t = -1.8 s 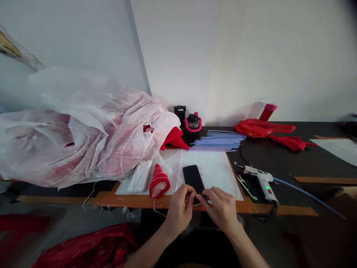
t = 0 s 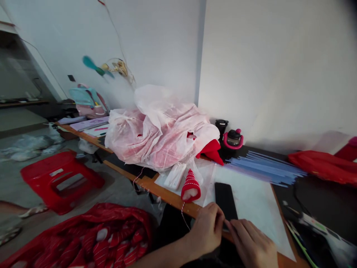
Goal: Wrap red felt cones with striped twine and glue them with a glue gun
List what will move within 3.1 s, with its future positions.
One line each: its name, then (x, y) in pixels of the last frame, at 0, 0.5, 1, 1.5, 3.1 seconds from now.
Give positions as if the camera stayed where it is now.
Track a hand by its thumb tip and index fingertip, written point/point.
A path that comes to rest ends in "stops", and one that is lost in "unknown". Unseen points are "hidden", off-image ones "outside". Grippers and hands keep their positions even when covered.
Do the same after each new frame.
left hand: (221, 219)/(223, 222) (206, 200)/(207, 208) (225, 220)/(221, 229) (226, 223)/(218, 228) (190, 141)/(194, 141)
right hand: (231, 227)/(230, 225) (251, 232)/(250, 231) (219, 226)/(215, 220) (225, 230)/(220, 226) (193, 197)/(190, 183)

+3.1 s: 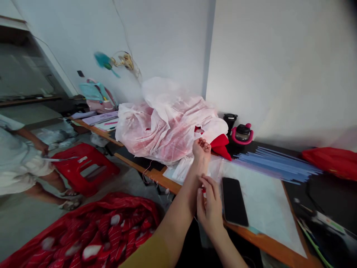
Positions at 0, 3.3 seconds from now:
right hand: (201, 190)/(199, 176) (203, 200)/(201, 193)

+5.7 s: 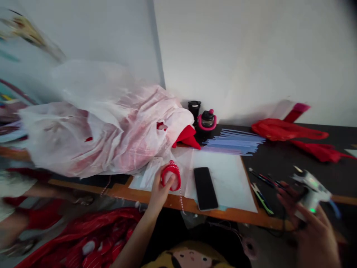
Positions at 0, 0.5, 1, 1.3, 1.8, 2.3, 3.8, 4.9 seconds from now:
red felt cone: (171, 176) (172, 180) (177, 176) (177, 176) (180, 180) (180, 181) (180, 181) (176, 177)
white hot glue gun: (313, 191) (332, 207) (278, 210) (226, 201) (209, 198) (211, 201) (214, 201) hidden
left hand: (173, 175)/(169, 165) (175, 192)/(182, 179) (184, 185)/(183, 173) (180, 179)/(182, 172) (181, 182)/(184, 172) (180, 183)/(181, 172) (178, 182)/(180, 171) (175, 178)/(174, 167)
right hand: (293, 200)/(294, 188) (322, 211)/(319, 203) (263, 220)/(258, 215) (217, 207)/(216, 204) (204, 202)/(206, 201) (205, 206)/(207, 204) (206, 206)/(208, 203) unknown

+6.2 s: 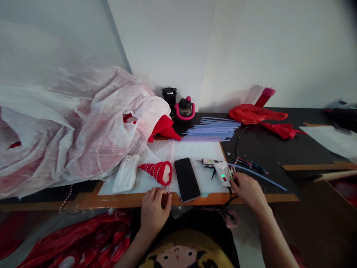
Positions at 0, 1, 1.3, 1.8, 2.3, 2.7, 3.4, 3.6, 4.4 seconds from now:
red felt cone: (159, 172) (159, 172) (159, 172) (159, 172) (159, 172) (157, 177) (140, 187) (139, 187) (150, 184)
red and white striped twine: (168, 191) (166, 192) (164, 192) (165, 194) (165, 194) (166, 194) (157, 199) (162, 197) (166, 189)
small thread snips: (232, 174) (176, 194) (167, 194) (170, 198) (185, 189) (185, 196) (170, 194) (170, 193) (177, 183)
left hand: (169, 194)/(167, 195) (162, 198)/(165, 198) (161, 200)/(164, 199) (144, 209)/(143, 209) (136, 194)/(128, 182) (155, 173)/(159, 168) (127, 183)/(132, 179) (127, 183)/(132, 180) (138, 185)/(142, 178)
right hand: (233, 180)/(234, 181) (180, 197)/(180, 194) (177, 195)/(173, 196) (170, 202)/(172, 198) (181, 188)/(179, 187) (180, 196)/(177, 192) (163, 195)/(157, 195) (163, 194)/(157, 195) (164, 186)/(167, 186)

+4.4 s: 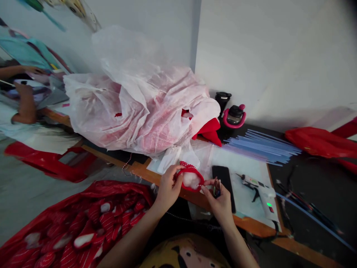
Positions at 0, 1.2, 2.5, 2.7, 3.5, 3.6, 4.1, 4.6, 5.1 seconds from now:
small thread snips: (216, 188) (221, 187) (211, 197) (210, 198) (212, 195) (214, 194) (215, 189) (209, 188) (215, 187)
left hand: (181, 173)/(185, 169) (197, 184)/(204, 184) (200, 191)/(204, 188) (200, 192)/(204, 188) (204, 190)/(205, 188) (205, 190)/(205, 188) (205, 189)/(204, 188) (205, 192)/(205, 187) (206, 189)/(204, 184)
right hand: (203, 185)/(204, 186) (209, 184)/(216, 176) (213, 198)/(207, 188) (212, 199)/(206, 189) (217, 195)/(218, 199) (214, 195)/(218, 198) (216, 192)/(216, 190) (221, 193)/(213, 193) (221, 194)/(211, 193)

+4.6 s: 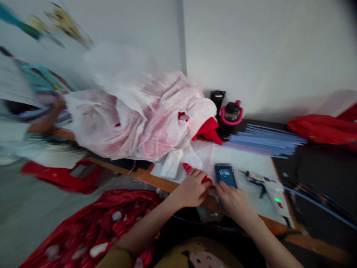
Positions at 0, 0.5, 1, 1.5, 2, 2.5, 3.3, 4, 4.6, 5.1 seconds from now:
red felt cone: (198, 176) (194, 173) (199, 176) (202, 174) (210, 174) (237, 174) (196, 175) (199, 203) (151, 218) hidden
small thread snips: (215, 188) (220, 187) (226, 185) (234, 182) (232, 188) (278, 202) (232, 195) (229, 191) (214, 217) (264, 213)
left hand: (210, 192)/(210, 187) (212, 189)/(209, 184) (200, 172)/(200, 170) (201, 167)/(203, 166) (210, 177)/(217, 171) (212, 172)/(213, 161) (199, 177)/(193, 161) (201, 214)/(194, 201) (153, 230)/(146, 224) (99, 240)/(88, 237)

